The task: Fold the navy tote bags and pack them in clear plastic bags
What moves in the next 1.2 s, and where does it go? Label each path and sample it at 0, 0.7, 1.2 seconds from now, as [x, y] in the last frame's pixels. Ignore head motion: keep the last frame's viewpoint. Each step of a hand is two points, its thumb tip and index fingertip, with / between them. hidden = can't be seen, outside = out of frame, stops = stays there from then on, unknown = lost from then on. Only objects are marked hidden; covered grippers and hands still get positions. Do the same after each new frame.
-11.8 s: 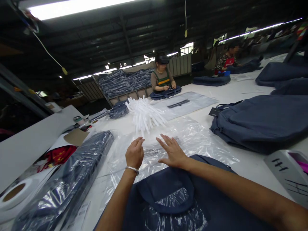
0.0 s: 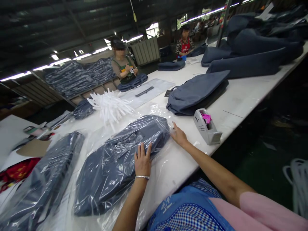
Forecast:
clear plastic bag: [124, 168] [130, 174] [141, 167]
left hand: [148, 159]/[150, 144] [147, 180]/[153, 169] [131, 218]/[130, 205]
right hand: [172, 134]/[173, 123] [206, 151]/[212, 154] [191, 168]/[184, 156]

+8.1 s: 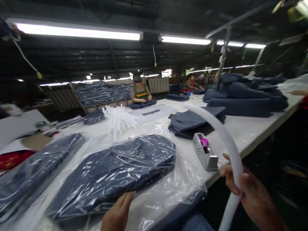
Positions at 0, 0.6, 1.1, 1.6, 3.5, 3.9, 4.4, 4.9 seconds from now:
navy tote bag: [118, 175] [118, 175] [118, 175] [118, 175] [128, 168] [124, 167] stops
clear plastic bag: [124, 183] [140, 179] [135, 185] [135, 182] [134, 183] [130, 189] [130, 187] [133, 182]
white foam tube: [232, 149] [150, 227] [154, 212] [146, 194] hidden hidden hidden hidden
left hand: [126, 201]/[134, 193] [128, 154]/[126, 157] [122, 156]/[122, 158] [111, 203]/[119, 176] [107, 204]/[118, 186] [110, 215]/[119, 193] outside/[115, 212] outside/[116, 220]
right hand: [238, 178]/[222, 165] outside [128, 221]/[124, 215] [122, 211]/[111, 205] [131, 192]/[128, 191] [157, 203]/[152, 200] [182, 193]/[172, 195] [135, 173]/[132, 161]

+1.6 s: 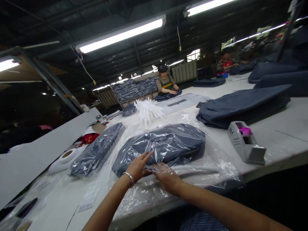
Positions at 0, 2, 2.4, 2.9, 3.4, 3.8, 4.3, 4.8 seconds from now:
navy tote bag: [161, 149] [159, 148] [156, 146] stops
clear plastic bag: [166, 160] [165, 161] [162, 164] [162, 163] [164, 159] [164, 159] [162, 160] [159, 159]
left hand: [149, 171]/[153, 153] [147, 171]/[153, 161] [149, 178]/[154, 165] [142, 188]/[152, 177] [148, 194]/[154, 182] [137, 160]/[136, 152] [139, 177]/[133, 163] unknown
right hand: [157, 178]/[149, 172] [163, 168]/[160, 167] [186, 178]/[182, 174] [212, 177]/[201, 176] [165, 153]/[162, 144] [168, 156]/[165, 146] [184, 158]/[180, 144] [195, 163]/[186, 155]

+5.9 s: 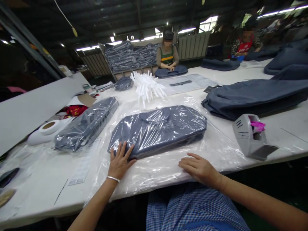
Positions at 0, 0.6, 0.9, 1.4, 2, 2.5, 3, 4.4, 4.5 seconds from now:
clear plastic bag: [158, 141] [156, 140] [156, 133] [159, 130] [163, 129] [165, 129] stops
left hand: [134, 159]/[132, 146] [130, 160]/[135, 150] [128, 161]/[133, 151] [130, 158]/[132, 152] [137, 172]/[134, 156] [119, 167]/[126, 157] [121, 142]/[116, 146] [92, 141]/[95, 137] [107, 150]/[104, 141]
right hand: [186, 170]/[178, 165] [199, 156]/[192, 154] [191, 135]/[188, 136] [177, 128]/[180, 130] stops

